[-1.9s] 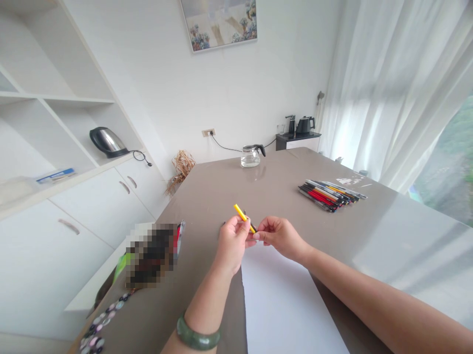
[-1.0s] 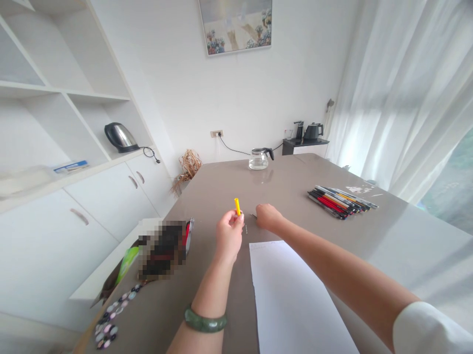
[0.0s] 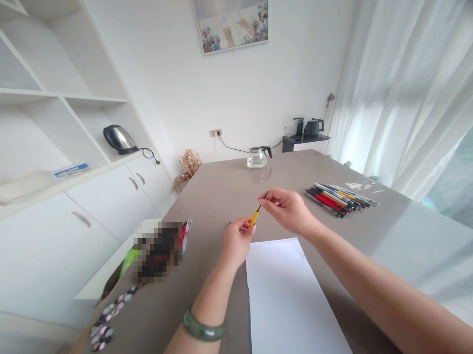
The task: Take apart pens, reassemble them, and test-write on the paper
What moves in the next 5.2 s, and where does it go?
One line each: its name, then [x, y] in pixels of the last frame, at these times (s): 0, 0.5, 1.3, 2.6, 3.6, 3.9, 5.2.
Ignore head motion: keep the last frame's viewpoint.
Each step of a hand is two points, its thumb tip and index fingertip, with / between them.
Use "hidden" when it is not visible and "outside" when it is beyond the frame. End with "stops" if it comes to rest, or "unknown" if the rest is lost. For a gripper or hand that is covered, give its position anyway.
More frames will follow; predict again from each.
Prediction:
yellow pen barrel: [253, 220] [218, 207] [234, 211] [256, 220] [204, 205] [211, 206] [259, 220]
thin ink refill: [261, 205] [211, 188] [236, 192] [262, 206] [202, 189] [210, 190] [267, 204]
small pen spring: [241, 229] [241, 229] hidden [265, 197] [201, 178] [209, 179] hidden
black pen tip section: [228, 223] [228, 223] [228, 223] [228, 223] [225, 234] [231, 222] [285, 182]
left hand: [255, 227]/[254, 222] [226, 213]/[224, 209] [239, 220]/[238, 214] [257, 228]/[257, 223] [208, 213]/[207, 208] [215, 214]/[214, 210] [258, 228]/[258, 224]
right hand: [265, 202]/[264, 207] [254, 223]/[256, 225] [257, 207]/[255, 208] [269, 197]/[267, 198] [220, 229]/[232, 228] [234, 222]/[238, 226] [286, 184]/[287, 184]

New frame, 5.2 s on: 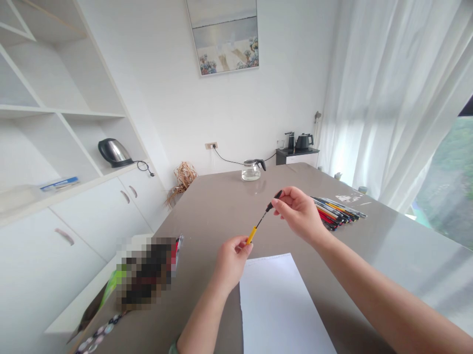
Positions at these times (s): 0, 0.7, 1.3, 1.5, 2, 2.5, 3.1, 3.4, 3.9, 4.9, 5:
yellow pen barrel: [252, 236] [254, 236] [259, 242] [259, 242] [259, 242] [258, 245] stops
black pen tip section: [273, 202] [270, 224] [276, 231] [277, 231] [275, 232] [273, 233] [272, 236] stops
left hand: [252, 245]/[252, 240] [248, 241]/[252, 238] [253, 247]/[258, 247] [253, 247]/[258, 248] [254, 245]/[258, 249] [251, 244]/[255, 255] [256, 249]/[255, 253] [252, 246]/[254, 256] [253, 247]/[255, 255] [251, 248]/[254, 259] [252, 248]/[254, 259]
right hand: [276, 201]/[277, 201] [276, 222]/[275, 222] [281, 231]/[281, 230] [281, 231]/[281, 229] [280, 232]/[279, 229] [278, 234]/[273, 230] [277, 237]/[271, 233] [276, 238]/[271, 234] stops

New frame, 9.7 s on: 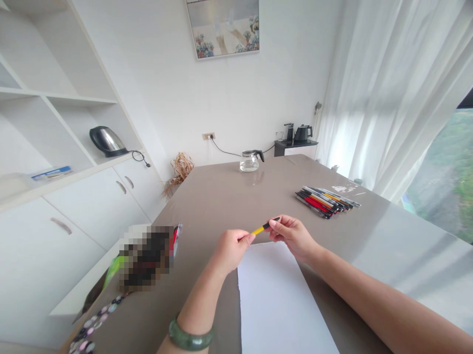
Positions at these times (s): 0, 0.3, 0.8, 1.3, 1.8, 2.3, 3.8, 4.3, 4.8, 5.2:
yellow pen barrel: [257, 232] [258, 230] [261, 233] [252, 232] [266, 209] [309, 214] [309, 217] [290, 222] [292, 229] [288, 231]
black pen tip section: [271, 222] [272, 221] [272, 223] [251, 208] [244, 209] [299, 236] [297, 228] [261, 235] [270, 241] [268, 243]
white paper sheet: [279, 299] [279, 299] [279, 299] [279, 299] [279, 299] [283, 296] [284, 297] [306, 298] [305, 302] [305, 302]
left hand: [254, 236]/[248, 249] [254, 234]/[251, 247] [257, 236]/[255, 251] [256, 232]/[260, 237] [276, 255]/[277, 243] [300, 327]/[307, 287] [279, 343]/[285, 277] [304, 334]/[298, 277] [300, 331]/[297, 285] [301, 333]/[297, 287]
right hand: [273, 224]/[270, 228] [275, 220]/[270, 224] [278, 218]/[273, 222] [272, 224]/[267, 226] [285, 210]/[283, 210] [319, 190]/[305, 193] [310, 198]/[307, 197] [273, 228]/[277, 227] [273, 239]/[269, 243] [272, 242]/[270, 247]

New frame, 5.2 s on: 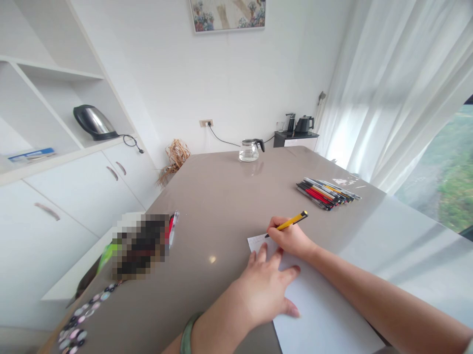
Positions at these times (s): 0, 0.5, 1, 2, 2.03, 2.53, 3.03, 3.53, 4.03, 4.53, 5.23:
yellow pen barrel: [292, 221] [292, 220] [292, 220] [321, 179] [317, 181] [337, 195] [334, 190] [350, 182] [328, 181] [323, 191] [326, 192]
black pen tip section: [271, 233] [271, 233] [272, 233] [312, 209] [313, 209] [311, 213] [315, 210] [320, 189] [309, 175] [308, 183] [310, 184]
white paper sheet: [309, 291] [309, 291] [309, 291] [299, 282] [299, 281] [293, 276] stops
right hand: [274, 232]/[272, 236] [275, 232]/[275, 237] [275, 232]/[276, 236] [320, 181]/[311, 181] [318, 182]/[311, 182] [359, 177]/[344, 200] [358, 173]/[340, 193] [354, 174]/[354, 176] [337, 187]/[336, 187] [330, 196]/[328, 197] [286, 241]/[285, 241]

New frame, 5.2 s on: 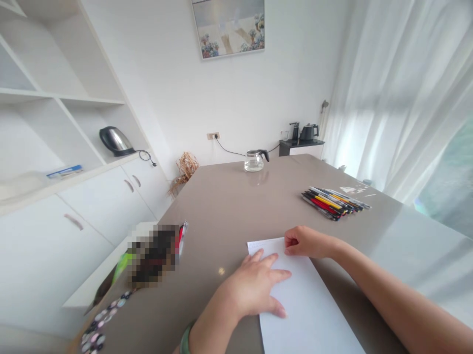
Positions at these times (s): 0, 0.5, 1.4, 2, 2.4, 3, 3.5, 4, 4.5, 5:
clear white pen: [184, 236] [193, 225] [245, 229] [260, 216] [249, 232] [264, 229] [262, 224] stops
left hand: [291, 320]/[292, 276] [196, 224]/[191, 226] [236, 237]/[235, 241] [238, 223]/[237, 214] [234, 224]/[239, 214] [241, 213]/[241, 217] [242, 216]/[240, 214] stops
right hand: [290, 252]/[290, 253] [291, 251]/[292, 253] [288, 249]/[287, 247] [282, 221]/[275, 231] [270, 248]/[264, 261] [276, 239]/[274, 248] [276, 238]/[275, 251] [276, 237]/[276, 249] stops

